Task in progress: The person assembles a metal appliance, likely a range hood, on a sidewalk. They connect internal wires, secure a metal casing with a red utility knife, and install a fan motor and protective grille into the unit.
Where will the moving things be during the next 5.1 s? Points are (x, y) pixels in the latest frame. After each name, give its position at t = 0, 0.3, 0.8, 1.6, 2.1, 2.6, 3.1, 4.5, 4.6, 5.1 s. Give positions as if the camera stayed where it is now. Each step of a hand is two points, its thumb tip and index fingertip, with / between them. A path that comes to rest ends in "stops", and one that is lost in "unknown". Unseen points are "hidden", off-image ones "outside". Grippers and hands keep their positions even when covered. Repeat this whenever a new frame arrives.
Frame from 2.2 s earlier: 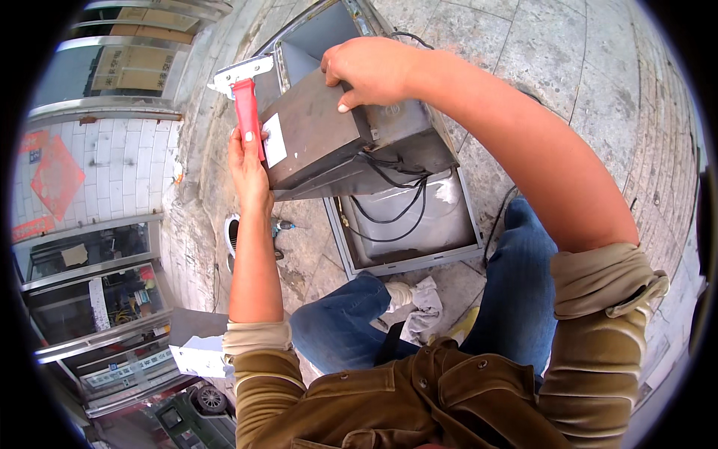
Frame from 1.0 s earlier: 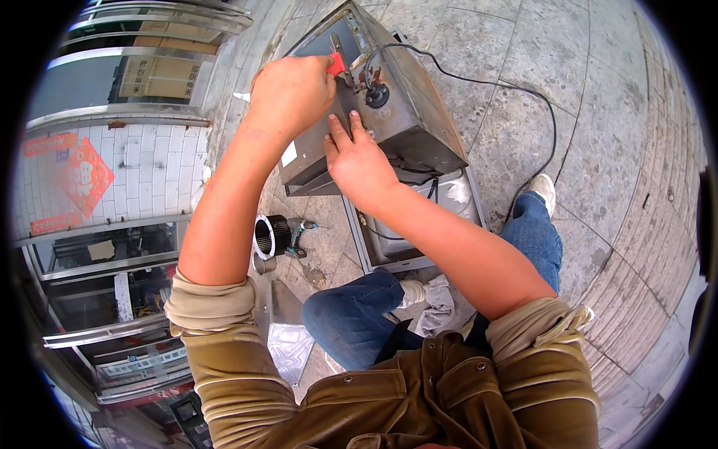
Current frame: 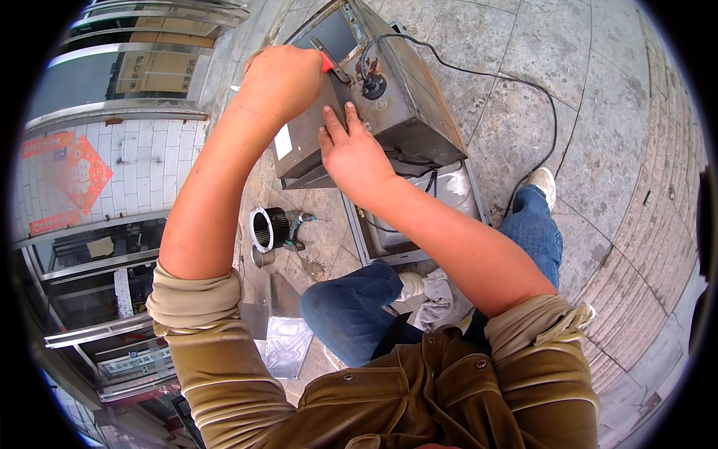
red-handled scraper: (326, 63) (323, 62) (273, 49) (256, 92) (277, 78) (317, 64) (322, 62) (328, 60) (327, 60) (319, 63)
metal range hood: (387, 140) (384, 140) (400, 136) (342, 144) (340, 150) (338, 155) (336, 158) stops
left hand: (311, 73)/(306, 70) (310, 79)/(310, 66) (259, 77)/(254, 60) (251, 115)/(251, 103) (260, 103)/(254, 83) (307, 74)/(304, 62) (313, 73)/(310, 63) (316, 76)/(314, 65) (315, 74)/(314, 63) (309, 78)/(308, 67)
right hand: (339, 154)/(329, 127) (341, 153)/(330, 125) (343, 150)/(332, 128) (355, 139)/(339, 126) (351, 143)/(341, 133) (345, 142)/(340, 133) (351, 144)/(334, 129) (334, 132)/(338, 104) (335, 126)/(346, 92) (335, 128)/(344, 96)

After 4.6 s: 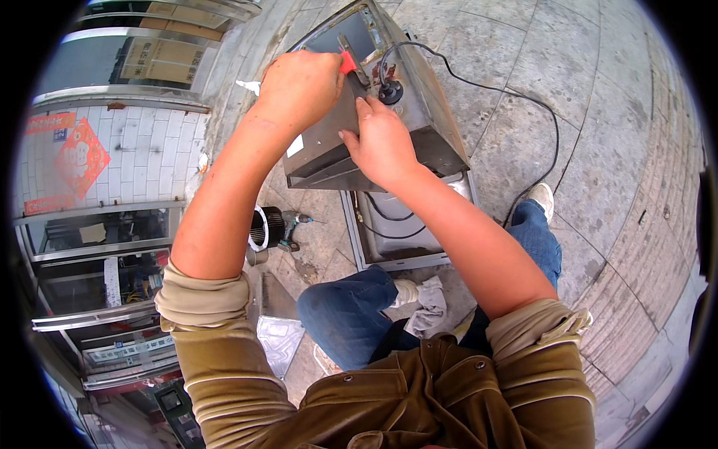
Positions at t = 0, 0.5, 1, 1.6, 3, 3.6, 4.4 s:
red-handled scraper: (347, 62) (339, 65) (340, 64) (340, 63) (346, 61) (350, 63) (251, 98)
metal range hood: (348, 161) (349, 164) (347, 163) (348, 164) (348, 156) (348, 158) (347, 143)
left hand: (334, 75)/(333, 64) (328, 78)/(327, 68) (330, 77)/(327, 63) (331, 73)/(328, 61) (335, 65)/(331, 59) (341, 64)/(336, 60) (252, 118)/(249, 107)
right hand: (348, 128)/(362, 96) (348, 131)/(359, 100) (346, 133)/(358, 101) (346, 133)/(359, 100) (347, 136)/(360, 101) (351, 133)/(360, 102) (348, 128)/(349, 116)

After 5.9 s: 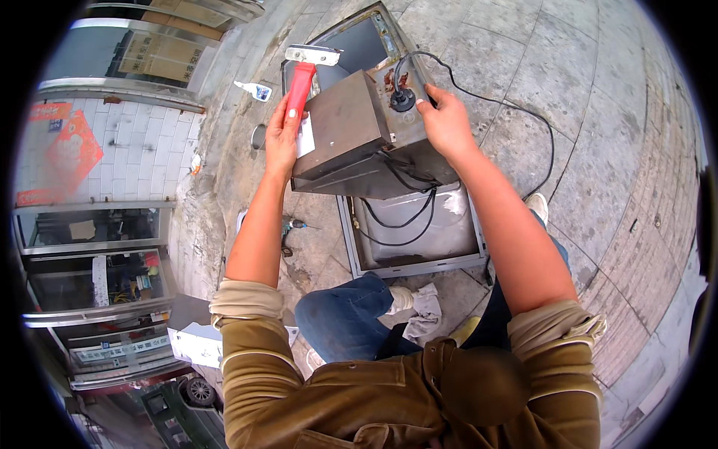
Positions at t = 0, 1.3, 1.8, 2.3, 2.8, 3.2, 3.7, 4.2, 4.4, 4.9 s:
red-handled scraper: (302, 83) (373, 38) (376, 45) (301, 60) (302, 300) (326, 330) (307, 333) (310, 332) stops
metal range hood: (376, 152) (381, 149) (391, 152) stops
left hand: (295, 107)/(292, 94) (372, 67)/(360, 44) (376, 68)/(367, 45) (305, 87)/(290, 72) (303, 304)/(308, 304) (325, 333)/(330, 333) (312, 326)/(304, 329) (248, 281)/(240, 270) (267, 264)/(256, 249) (291, 249)/(286, 237)
right hand: (418, 100)/(427, 86) (425, 108)/(428, 93) (428, 114)/(433, 98) (443, 114)/(450, 96) (490, 106)/(498, 91) (508, 124)/(516, 106) (508, 138)/(516, 119) (500, 130)/(505, 156) (500, 131)/(502, 142) (494, 138)/(497, 134)

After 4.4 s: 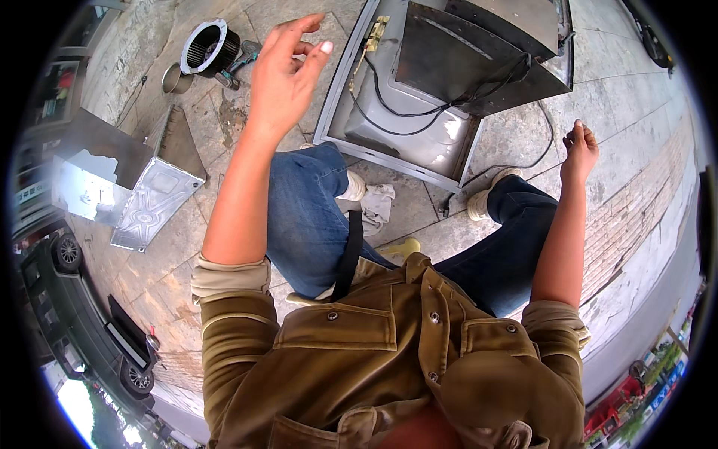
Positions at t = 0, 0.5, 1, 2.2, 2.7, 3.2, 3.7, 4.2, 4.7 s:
left hand: (329, 45)/(322, 19) (333, 57)/(330, 41) (293, 59)/(290, 50) (397, 92)/(387, 84) (401, 92)/(389, 85) (415, 89)/(417, 82) (382, 94)/(375, 82) (377, 100)/(372, 88) (378, 102)/(372, 88)
right hand: (579, 120)/(573, 127) (569, 119)/(566, 118) (572, 130)/(571, 128) (589, 107)/(587, 100) (586, 106)/(585, 101) (597, 137)/(596, 133) (578, 136)/(578, 131) stops

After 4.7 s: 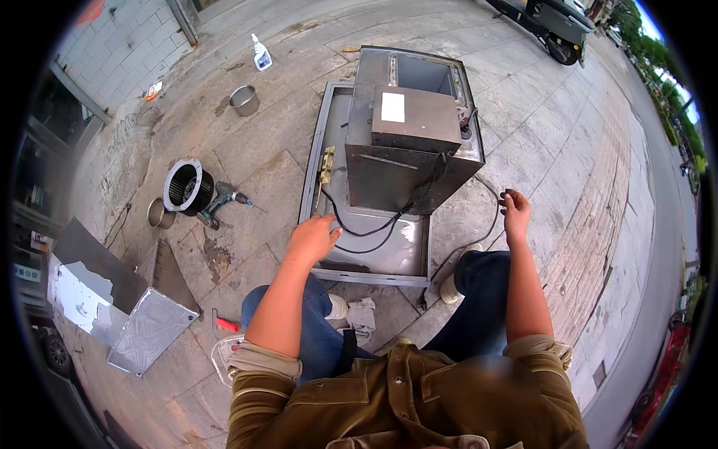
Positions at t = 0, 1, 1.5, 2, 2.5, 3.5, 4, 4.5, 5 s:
black power cord: (495, 219) (495, 219) hidden hidden hidden (488, 193) (610, 227) (483, 241) (483, 241)
left hand: (339, 231)/(332, 220) (370, 273)/(366, 259) (379, 272)/(377, 260) (371, 272)/(368, 267) (354, 256)/(353, 251) (358, 308)/(358, 303) (342, 307)/(341, 302) (363, 292)/(361, 286) (348, 268)/(346, 260)
right hand: (507, 194)/(506, 190) (403, 236)/(399, 227) (412, 278)/(409, 268) (454, 285)/(450, 274) (415, 289)/(416, 280) (494, 181)/(499, 182) (649, 245)/(653, 244) (574, 222)/(573, 210) (438, 110)/(441, 97)

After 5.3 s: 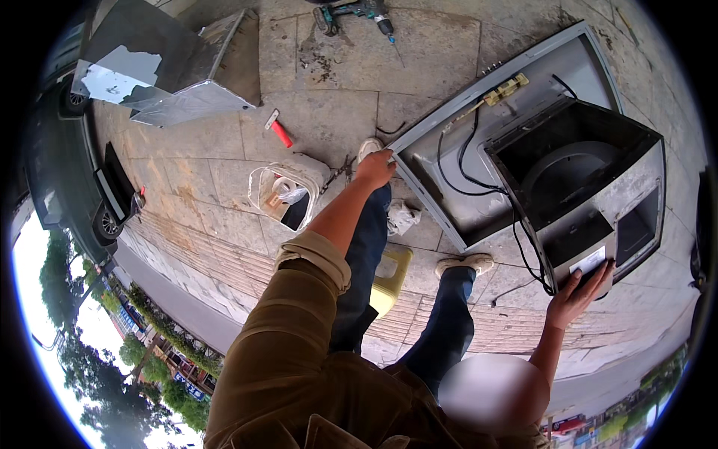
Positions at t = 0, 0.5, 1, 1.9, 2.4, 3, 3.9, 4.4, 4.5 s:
metal range hood: (544, 163) (547, 180) (551, 192) (541, 191) (554, 192) (557, 194) (516, 135) (506, 139) (492, 151)
left hand: (395, 164)/(390, 154) (418, 138)/(406, 121) (427, 140)/(416, 118) (425, 142)/(416, 119) (425, 155)/(414, 121) (444, 172)/(432, 131) (482, 58)/(515, 14) (493, 84)/(532, 45) (504, 105)/(542, 84)
right hand: (582, 270)/(609, 260) (579, 287)/(607, 274) unknown

